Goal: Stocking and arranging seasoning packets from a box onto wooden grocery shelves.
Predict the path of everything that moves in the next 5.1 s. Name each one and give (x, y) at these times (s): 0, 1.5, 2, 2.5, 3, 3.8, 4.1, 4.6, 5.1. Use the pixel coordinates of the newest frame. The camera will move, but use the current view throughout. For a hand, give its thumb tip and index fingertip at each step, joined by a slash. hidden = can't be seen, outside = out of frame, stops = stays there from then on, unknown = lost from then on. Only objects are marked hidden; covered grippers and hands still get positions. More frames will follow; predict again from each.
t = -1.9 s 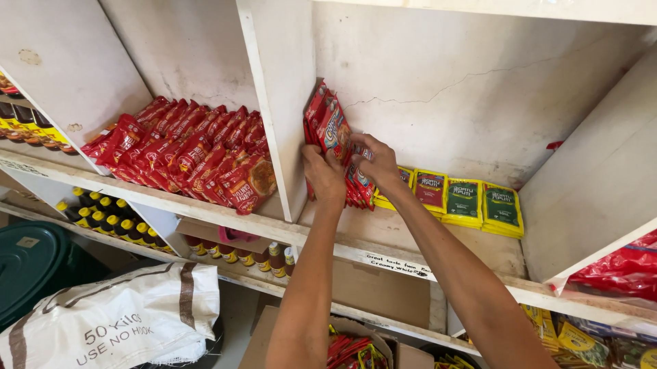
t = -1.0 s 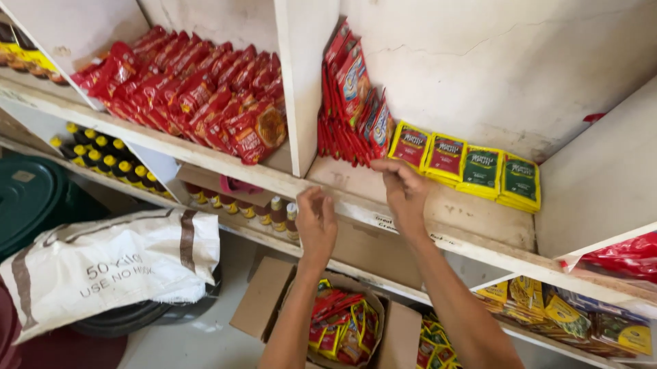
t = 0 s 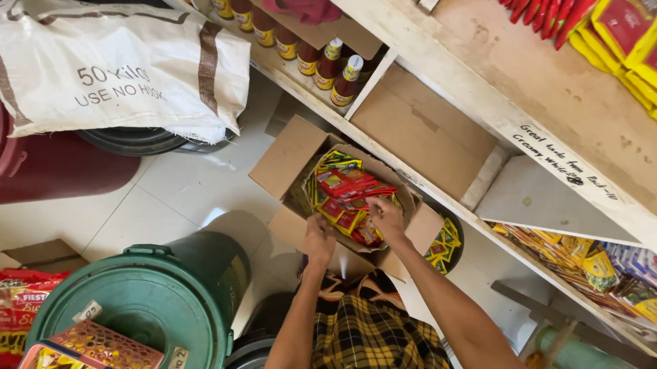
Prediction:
red Crispy Fry packet: (344, 184) (332, 184) (340, 184) (343, 188) (341, 206) (380, 235) (397, 236) (434, 227) (499, 182)
left hand: (327, 227)/(319, 215) (334, 225)/(328, 198) (347, 217)/(338, 191) (334, 203)/(336, 193) (318, 217)/(324, 208) (377, 233)/(369, 212) (367, 215)/(373, 205) (371, 190)/(381, 178) (417, 157)/(429, 135)
right hand: (371, 207)/(368, 199) (341, 203)/(338, 195) (346, 210)/(344, 206) (352, 201)/(370, 175) (360, 201)/(361, 191) (381, 230)/(375, 213) (417, 213)/(434, 179) (467, 195)/(456, 187) (505, 185)/(535, 151)

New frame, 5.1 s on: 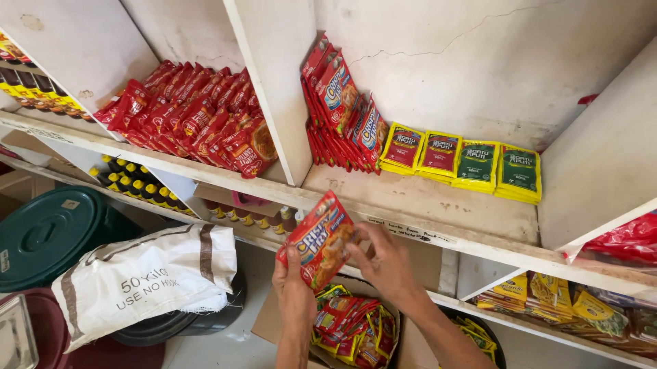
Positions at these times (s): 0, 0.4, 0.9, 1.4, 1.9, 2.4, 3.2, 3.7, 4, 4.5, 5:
red Crispy Fry packet: (320, 243) (331, 135) (342, 83) (345, 89) (341, 88) (344, 95) (347, 96) (345, 99) (344, 99) (343, 104) (343, 104)
left hand: (289, 248)/(300, 237) (313, 150)/(317, 140) (332, 96)/(333, 84) (335, 102)/(329, 86) (331, 106)/(321, 85) (331, 113)/(325, 91) (347, 125)/(318, 90) (347, 132)/(329, 99) (349, 140)/(324, 113) (339, 208)/(325, 189) (310, 310)/(300, 295)
right hand: (349, 247)/(357, 225) (340, 179)/(345, 146) (362, 128)/(355, 94) (361, 133)/(367, 110) (358, 146)/(366, 127) (358, 145)/(365, 130) (365, 161)/(370, 131) (364, 161)/(370, 131) (364, 162)/(372, 131) (368, 187)/(369, 171) (380, 298)/(378, 294)

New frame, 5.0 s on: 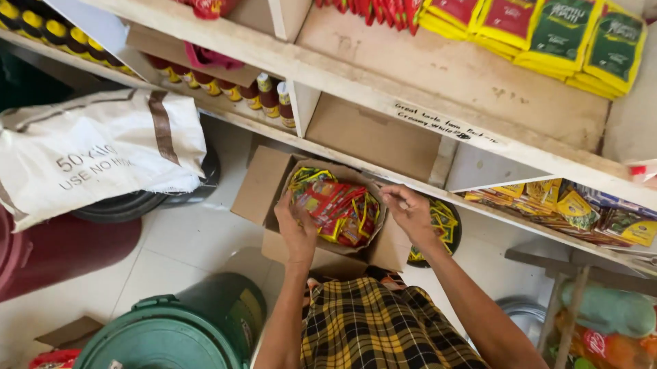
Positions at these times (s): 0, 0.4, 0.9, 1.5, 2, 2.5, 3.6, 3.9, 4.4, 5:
yellow and red Datu Puti sachet: hidden hidden hidden (340, 229) (319, 234) (326, 242) (408, 120) (441, 59) outside outside
left hand: (301, 207)/(289, 192) (309, 241)/(304, 228) (329, 259)/(328, 247) (344, 234)/(344, 229) (328, 239)/(331, 233) (333, 251)/(335, 237) (381, 160)/(378, 122) (409, 102)/(409, 64) outside (439, 31)/outside
right hand: (385, 198)/(382, 193) (369, 224)/(367, 217) (360, 238)/(353, 221) (352, 257)/(349, 240) (337, 240)/(339, 227) (336, 225)/(337, 224) (427, 134)/(440, 100) (454, 88)/(480, 34) outside outside

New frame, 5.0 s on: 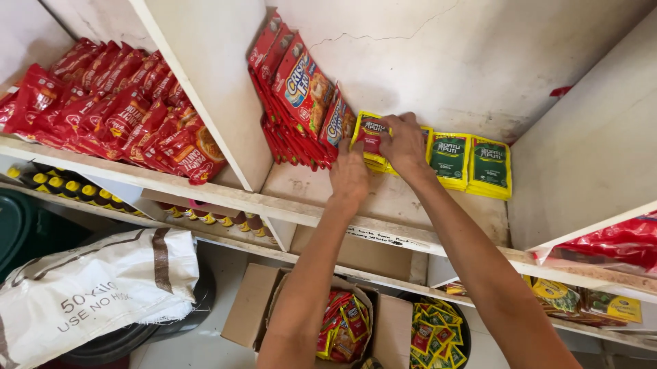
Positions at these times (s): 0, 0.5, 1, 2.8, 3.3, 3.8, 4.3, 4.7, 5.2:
yellow and red Datu Puti sachet: hidden hidden hidden hidden hidden (316, 339) (307, 336) (303, 353) (311, 339)
left hand: (362, 165)/(360, 145) (358, 166)/(359, 145) (364, 173)/(358, 142) outside outside/(265, 368) outside/(278, 368) outside/(295, 365) (290, 350)/(291, 349) (304, 334)/(304, 325)
right hand: (385, 136)/(383, 120) (378, 144)/(378, 129) (388, 152)/(386, 138) (315, 352)/(313, 346) (317, 332)/(315, 337) (311, 315)/(312, 318) (317, 332)/(314, 327) (318, 353)/(314, 345) (318, 327)/(315, 325)

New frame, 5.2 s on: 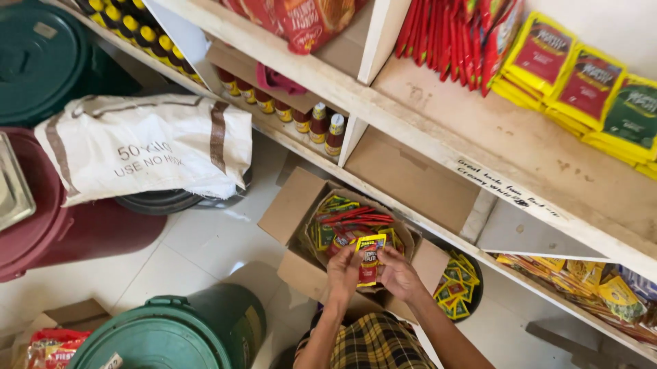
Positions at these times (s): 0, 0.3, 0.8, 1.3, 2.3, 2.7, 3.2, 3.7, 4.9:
yellow and red Datu Puti sachet: (369, 260) (376, 252) (418, 234) (477, 209) (601, 72) (590, 76) (579, 86) (572, 88) (598, 86)
left hand: (362, 253)/(364, 245) (371, 261)/(368, 238) (416, 247)/(418, 219) (478, 232)/(479, 191) (589, 93)/(603, 61) (574, 94)/(587, 79) (565, 100)/(578, 88) (565, 110)/(593, 57) (548, 120)/(578, 75)
right hand: (380, 252)/(375, 248) (395, 254)/(394, 239) (444, 241)/(438, 232) (510, 232)/(511, 203) (633, 93)/outside (617, 95)/(624, 72) (613, 98)/(619, 82) (610, 103)/(613, 86) (584, 126)/(610, 86)

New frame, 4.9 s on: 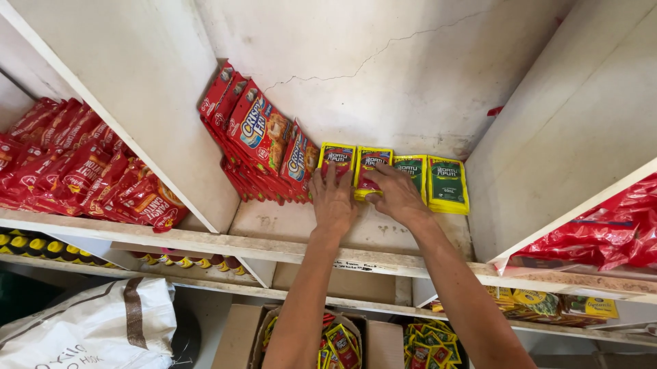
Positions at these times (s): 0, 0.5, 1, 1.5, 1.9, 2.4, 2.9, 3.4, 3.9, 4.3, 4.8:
left hand: (352, 202)/(348, 172) (348, 198)/(350, 170) (337, 192)/(338, 175) (339, 195)/(340, 177) (339, 230)/(334, 217) (263, 334)/(252, 322) outside outside outside outside outside
right hand: (369, 200)/(367, 172) (369, 200)/(366, 170) (369, 207)/(371, 181) (366, 212)/(372, 184) (364, 186)/(375, 185) (313, 344)/(317, 341) (321, 359)/(319, 353) outside outside outside (309, 368)/(311, 362)

